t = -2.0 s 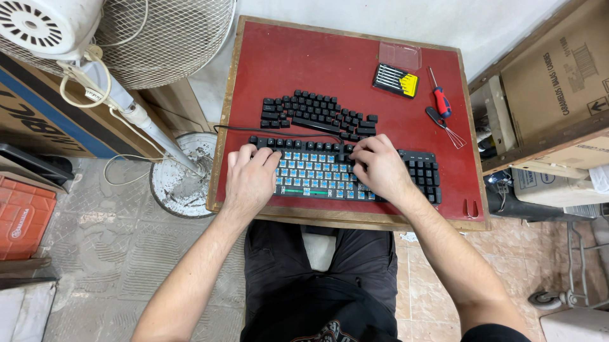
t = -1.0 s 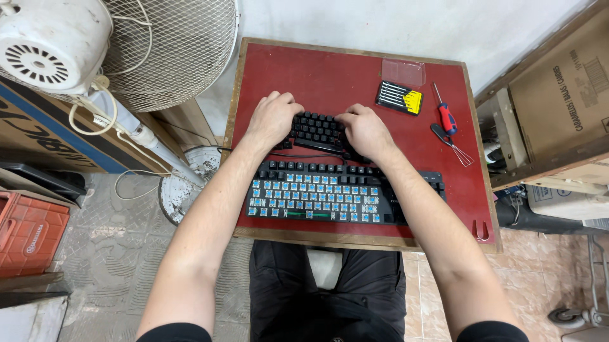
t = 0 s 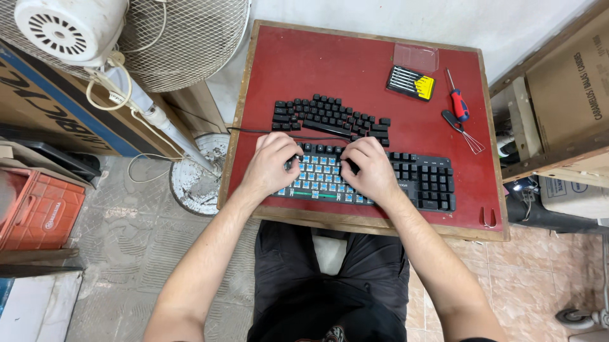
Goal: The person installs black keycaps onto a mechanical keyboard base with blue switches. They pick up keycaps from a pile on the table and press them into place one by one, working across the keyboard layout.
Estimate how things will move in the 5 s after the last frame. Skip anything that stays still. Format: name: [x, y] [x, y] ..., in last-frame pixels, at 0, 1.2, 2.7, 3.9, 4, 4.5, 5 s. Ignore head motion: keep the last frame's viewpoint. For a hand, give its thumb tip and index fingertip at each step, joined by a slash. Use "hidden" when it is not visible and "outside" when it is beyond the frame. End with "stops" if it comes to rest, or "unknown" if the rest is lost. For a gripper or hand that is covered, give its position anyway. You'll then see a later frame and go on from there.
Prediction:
small black keycap: [289, 163] [291, 166] [301, 156] hidden hidden hidden hidden
small black keycap: hidden hidden [313, 98] [300, 154] [298, 151] [309, 161] [309, 161]
small black keycap: hidden hidden [352, 125] [335, 160] [337, 157] [336, 163] [336, 163]
left hand: [295, 163]/[301, 155] [293, 163]/[296, 161] [319, 100]/[320, 97] [301, 164]/[305, 161] [301, 161]/[306, 157] [322, 103]/[321, 102] [325, 97]/[324, 92]
right hand: [346, 161]/[343, 157] [348, 164]/[344, 157] [345, 127]/[345, 121] [346, 159]/[340, 161] [349, 150]/[342, 152] [347, 105]/[339, 102] [338, 103]/[340, 99]

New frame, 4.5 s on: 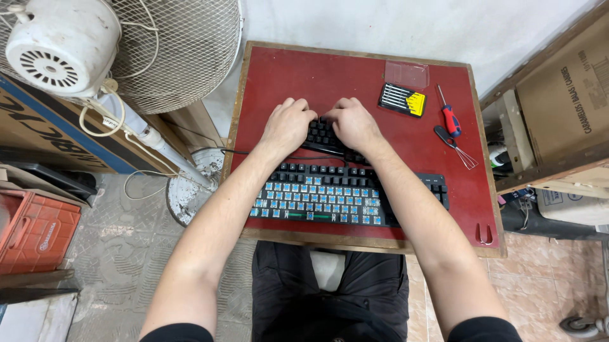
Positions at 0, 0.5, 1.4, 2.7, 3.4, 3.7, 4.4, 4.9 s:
small black keycap: [272, 125] [272, 125] [272, 125] [262, 121] [258, 187] [259, 187] hidden hidden
left hand: [312, 123]/[311, 121] [316, 115]/[314, 110] [307, 184]/[309, 183] [257, 126]/[258, 119] [254, 191]/[256, 189] [252, 190]/[256, 188] [251, 187]/[254, 184] [253, 173]/[256, 171]
right hand: [337, 124]/[329, 121] [328, 122]/[330, 118] [323, 184]/[320, 183] [384, 182]/[382, 177] [380, 198]/[378, 196] [380, 198]/[378, 196] [380, 197]/[375, 196] [385, 200]/[379, 198]

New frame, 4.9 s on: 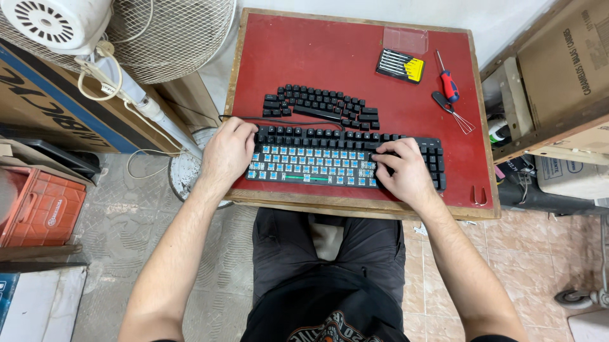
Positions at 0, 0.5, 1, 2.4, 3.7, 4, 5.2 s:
wide black keycap: [270, 97] [270, 97] [271, 96] [257, 147] stops
left hand: [252, 134]/[255, 132] [265, 90]/[267, 92] [258, 95]/[261, 96] [268, 89]/[278, 91] [267, 84]/[274, 88] [266, 83]/[272, 88] [366, 167]/[369, 164]
right hand: [381, 160]/[375, 157] [385, 162]/[378, 159] [380, 162]/[376, 157] [380, 160]/[379, 157] [381, 157]/[378, 156] [378, 160]/[376, 151] [395, 105]/[391, 101]

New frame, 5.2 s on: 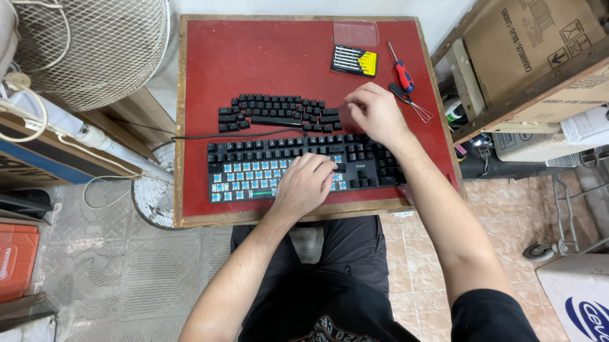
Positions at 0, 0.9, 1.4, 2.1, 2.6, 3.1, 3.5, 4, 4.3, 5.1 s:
wide black keycap: [330, 111] [351, 117] [358, 146] [332, 169] [333, 169] [336, 167] [334, 166] [339, 157] stops
black caps lock keycap: [227, 119] [227, 119] [227, 119] [227, 119] [227, 119] [227, 119] [227, 119] [225, 110] [216, 105] [220, 173]
long black enter keycap: [329, 119] [329, 119] [329, 119] [329, 119] [329, 119] [329, 119] [329, 119] [330, 119] [339, 113] [336, 153]
left hand: [331, 173]/[333, 169] [335, 170]/[336, 169] [333, 162]/[335, 163] [290, 161]/[302, 157] [320, 176]/[328, 168] [328, 171]/[330, 169] [317, 170]/[325, 169] [209, 114]/[224, 111] [210, 112]/[212, 110] [211, 181]/[214, 178]
right hand: [351, 105]/[347, 101] [358, 126]/[359, 119] [364, 153]/[366, 148] [346, 173]/[340, 170] [345, 171]/[339, 169] [348, 171]/[341, 170] [348, 164]/[339, 164] [345, 116]/[333, 114] [349, 114]/[344, 111] [345, 159]/[340, 155]

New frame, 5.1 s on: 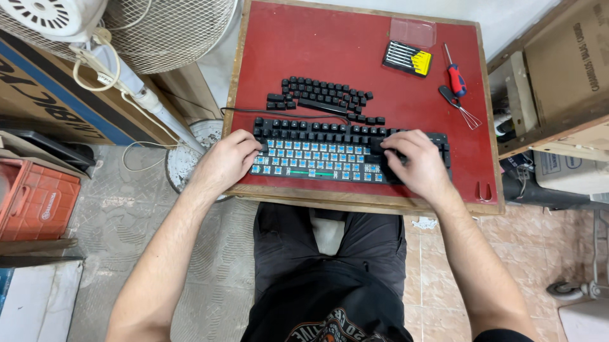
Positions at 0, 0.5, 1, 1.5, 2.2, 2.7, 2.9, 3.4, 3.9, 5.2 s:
long black enter keycap: [379, 143] [368, 167] stops
small black keycap: [271, 105] [271, 105] [271, 105] [271, 105] [271, 105] [271, 105] [271, 105] [271, 105] [271, 105] [256, 157]
small black keycap: [381, 121] [381, 121] [381, 121] [381, 121] [381, 121] [381, 121] [381, 121] [381, 121] [381, 121] [380, 171]
left hand: [255, 153]/[258, 151] [255, 155]/[258, 153] [256, 156]/[263, 151] [255, 154]/[261, 148] [254, 158]/[262, 152] [250, 154]/[253, 148] [294, 162]/[299, 156] [367, 171]/[366, 172] [356, 166]/[358, 166] [253, 148]/[258, 144]
right hand: [387, 151]/[383, 146] [380, 174]/[374, 173] [386, 172]/[378, 172] [381, 171]/[374, 170] [383, 172]/[373, 170] [380, 170]/[374, 166] [387, 173]/[382, 169] [386, 174]/[380, 172] [394, 166]/[385, 164] [387, 171]/[385, 170]

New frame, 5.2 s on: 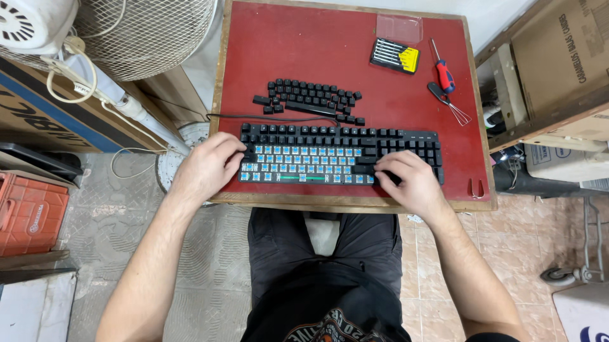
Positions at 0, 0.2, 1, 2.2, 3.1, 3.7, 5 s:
small black keycap: [243, 163] [241, 172] [247, 177] stops
small black keycap: [360, 121] [360, 121] [360, 121] [364, 118] [364, 160] [360, 180] [359, 178]
small black keycap: [267, 109] [267, 109] [267, 109] [267, 109] [267, 109] [267, 109] [263, 123]
left hand: [240, 154]/[244, 150] [235, 175]/[240, 171] [245, 182]/[247, 177] [243, 179]/[244, 177] [240, 181]/[244, 178] [248, 108]/[249, 105] [262, 129]/[263, 124]
right hand: [377, 172]/[375, 171] [377, 183]/[374, 182] [374, 180]/[373, 178] [369, 123]/[369, 117] [367, 164]/[367, 159] [363, 185]/[363, 182] [370, 183]/[364, 179]

